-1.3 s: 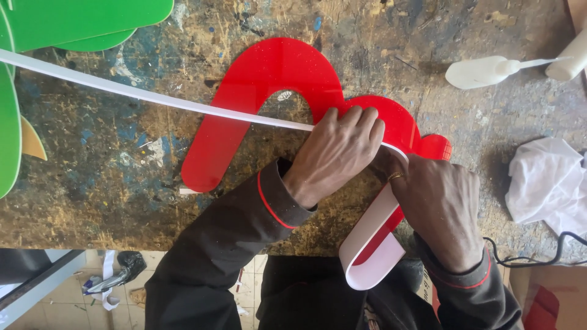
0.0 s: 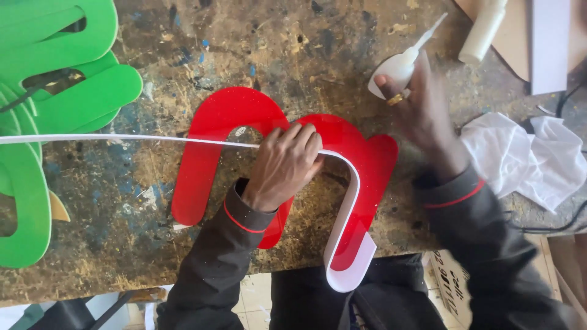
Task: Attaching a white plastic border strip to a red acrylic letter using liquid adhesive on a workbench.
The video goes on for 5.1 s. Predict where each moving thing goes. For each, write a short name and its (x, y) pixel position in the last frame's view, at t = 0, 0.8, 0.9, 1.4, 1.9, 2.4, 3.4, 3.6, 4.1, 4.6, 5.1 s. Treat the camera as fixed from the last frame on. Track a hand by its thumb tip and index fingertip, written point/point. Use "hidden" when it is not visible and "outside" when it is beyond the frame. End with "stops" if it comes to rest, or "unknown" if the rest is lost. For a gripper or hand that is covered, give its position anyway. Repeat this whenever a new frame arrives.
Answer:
white squeeze glue bottle: (394, 73) (401, 74) (396, 96) (391, 98) (388, 100) (398, 99) (394, 48) stops
white spray bottle with long nozzle: (482, 31) (482, 31) (482, 31) (482, 31) (482, 31) (482, 31) (482, 31) (482, 31) (493, 76) (400, 221) (401, 189)
left hand: (320, 155)/(313, 141) (318, 158)/(315, 149) (320, 158)/(315, 148) (321, 154)/(313, 149) (319, 149)/(314, 151) (320, 146)/(315, 150) (320, 161)/(312, 148) (317, 156)/(313, 146) (315, 155)/(310, 148) (314, 158)/(309, 153) (318, 158)/(310, 154)
right hand: (379, 77)/(397, 66) (388, 79)/(387, 66) (382, 100)/(378, 91) (383, 96)/(367, 104) (377, 100)/(364, 105) (386, 99)/(374, 107) (391, 66)/(420, 42) (431, 72)/(443, 22) (533, 86)/(560, 34) (393, 207)/(396, 234) (401, 173)/(402, 204)

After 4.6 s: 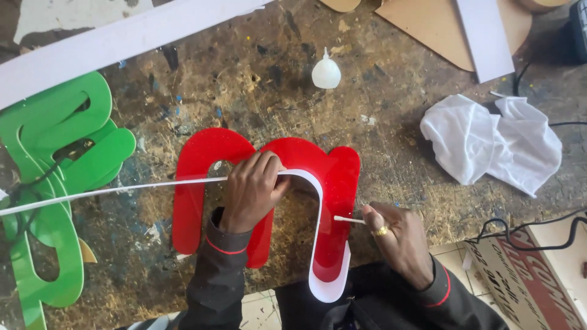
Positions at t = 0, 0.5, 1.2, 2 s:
white spray bottle with long nozzle: (378, 223) (369, 192) (339, 135) (385, 111)
right hand: (362, 210)/(373, 236) (358, 177)/(370, 206) (321, 121)/(343, 151) (421, 146)/(452, 116)

